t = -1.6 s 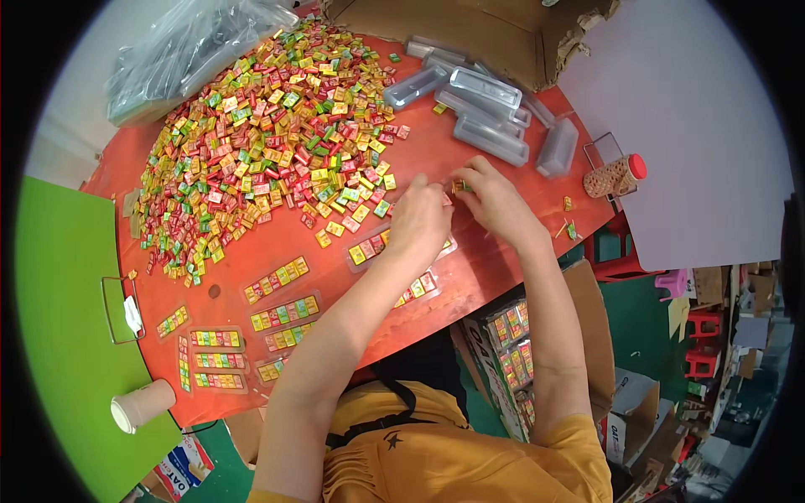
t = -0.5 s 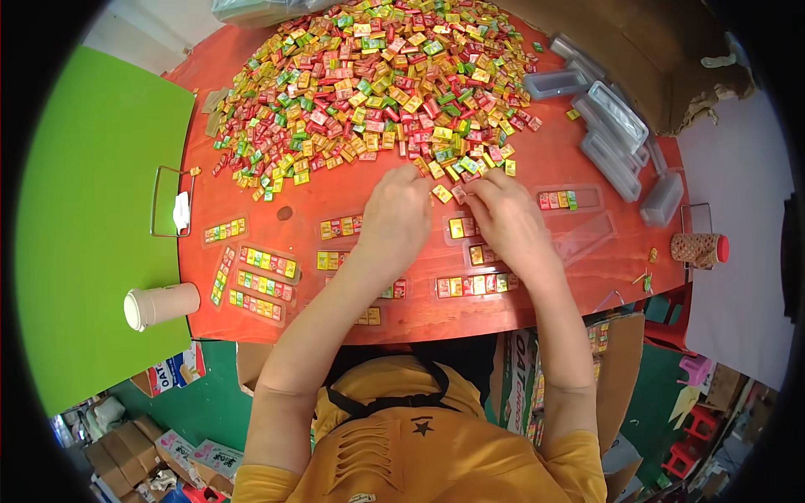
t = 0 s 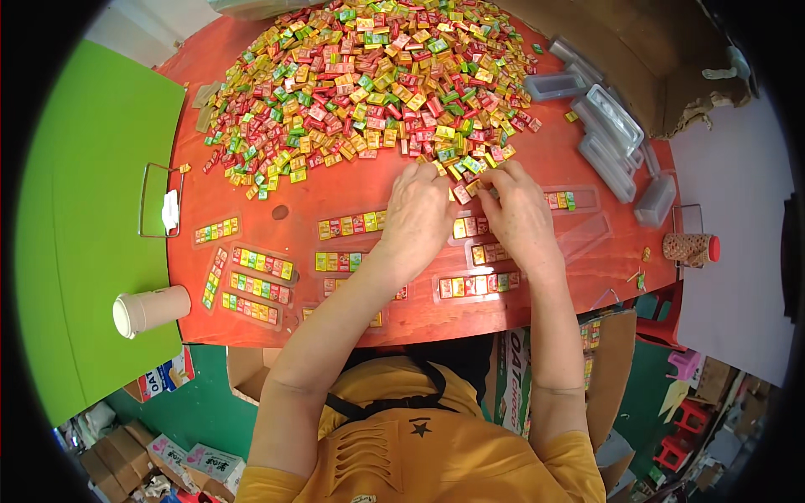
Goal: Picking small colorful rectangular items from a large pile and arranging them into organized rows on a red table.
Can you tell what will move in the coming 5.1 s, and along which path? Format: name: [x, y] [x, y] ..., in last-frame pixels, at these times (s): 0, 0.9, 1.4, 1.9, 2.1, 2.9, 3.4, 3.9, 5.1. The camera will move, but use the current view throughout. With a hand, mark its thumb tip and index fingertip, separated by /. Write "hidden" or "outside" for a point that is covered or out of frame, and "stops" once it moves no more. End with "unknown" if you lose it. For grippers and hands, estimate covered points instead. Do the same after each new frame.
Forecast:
green wrapped candy: hidden hidden [501, 194] [533, 195] [545, 196] [588, 198] [588, 191] stops
yellow wrapped candy: [442, 192] [442, 191] [464, 192] [459, 191] [454, 191] [575, 197] [571, 199] stops
left hand: [449, 202]/[446, 192] [437, 201]/[440, 184] [462, 198]/[465, 182] [461, 196]/[465, 183] [455, 196]/[456, 183] [571, 202]/[575, 193] [562, 204]/[567, 194] [566, 207]/[566, 201] [535, 197]/[536, 189]
right hand: [478, 191]/[483, 181] [489, 183]/[488, 172] [506, 201]/[517, 190] [478, 201]/[478, 183] [468, 202]/[470, 185] [586, 209]/[587, 191] [580, 208]/[578, 195] [584, 213]/[578, 195] [587, 222]/[575, 197]

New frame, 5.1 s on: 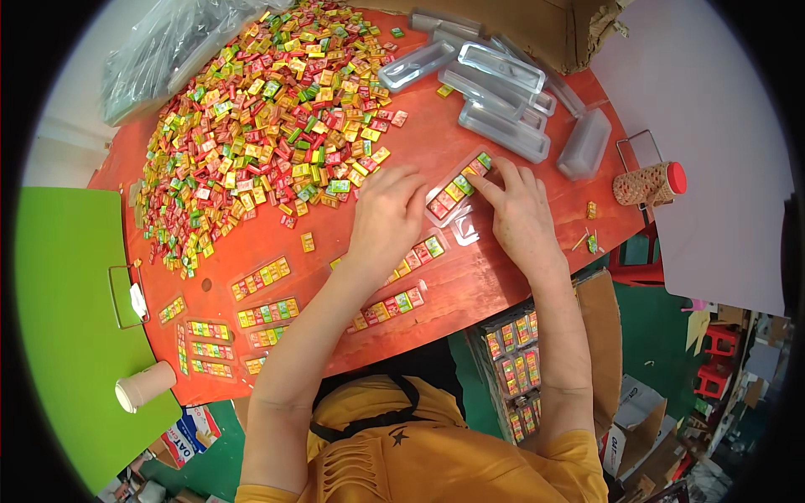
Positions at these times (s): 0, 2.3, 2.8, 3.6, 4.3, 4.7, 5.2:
short row of red and yellow candies: hidden hidden hidden hidden [358, 214] [423, 216] [485, 212]
left hand: [423, 195]/[423, 185] [326, 229]/[330, 205] [327, 234]/[327, 226] [346, 222]/[352, 211] [355, 225]/[352, 201] [417, 231]/[414, 210] [463, 243]/[460, 219]
right hand: [499, 200]/[476, 176] [348, 219]/[339, 199] [413, 188]/[410, 176] [392, 213]/[394, 193] [369, 217]/[359, 198] [434, 228]/[423, 203] [503, 225]/[498, 203]

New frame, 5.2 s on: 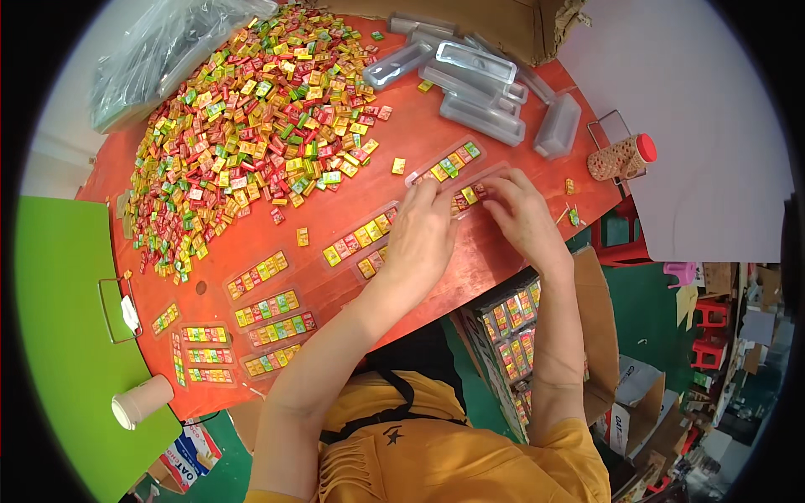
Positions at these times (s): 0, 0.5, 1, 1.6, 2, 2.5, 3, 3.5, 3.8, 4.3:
green wrapped candy: hidden hidden hidden [355, 193] hidden hidden hidden [321, 213] stops
yellow wrapped candy: hidden hidden hidden hidden hidden hidden [332, 206] [332, 206] [302, 217] [306, 210]
left hand: [452, 225]/[448, 203] [451, 253]/[450, 219] [318, 201]/[312, 180] [299, 221]/[307, 200] [321, 220]/[316, 210] [329, 224]/[316, 206] [328, 226]/[313, 201] [290, 231]/[293, 208] [297, 231]/[294, 207] [300, 222]/[294, 205]
right hand: [488, 205]/[482, 185] [485, 216]/[470, 191] [400, 173]/[396, 158] [373, 192]/[369, 180] [348, 210]/[346, 197] [337, 200]/[346, 195] [351, 210]/[349, 198] [332, 219]/[319, 200] [325, 226]/[315, 207] [326, 224]/[318, 203]

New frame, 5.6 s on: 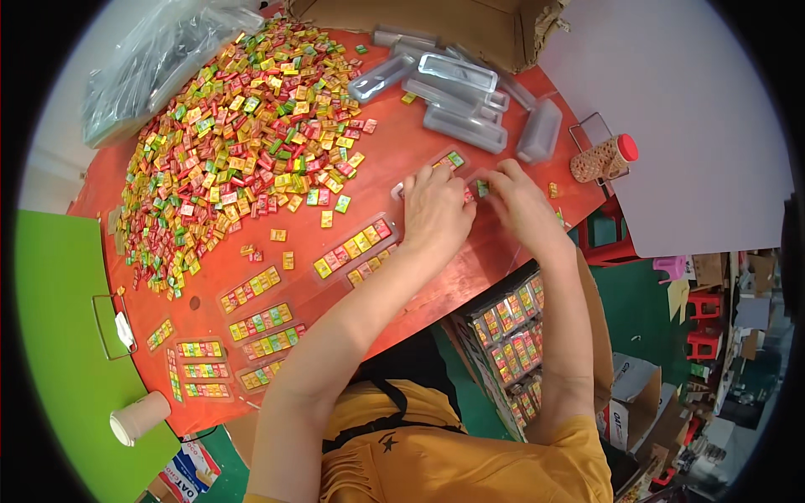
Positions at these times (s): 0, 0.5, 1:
left hand: [467, 203]/[460, 193] [459, 264]/[450, 241] [480, 287]/[461, 250]

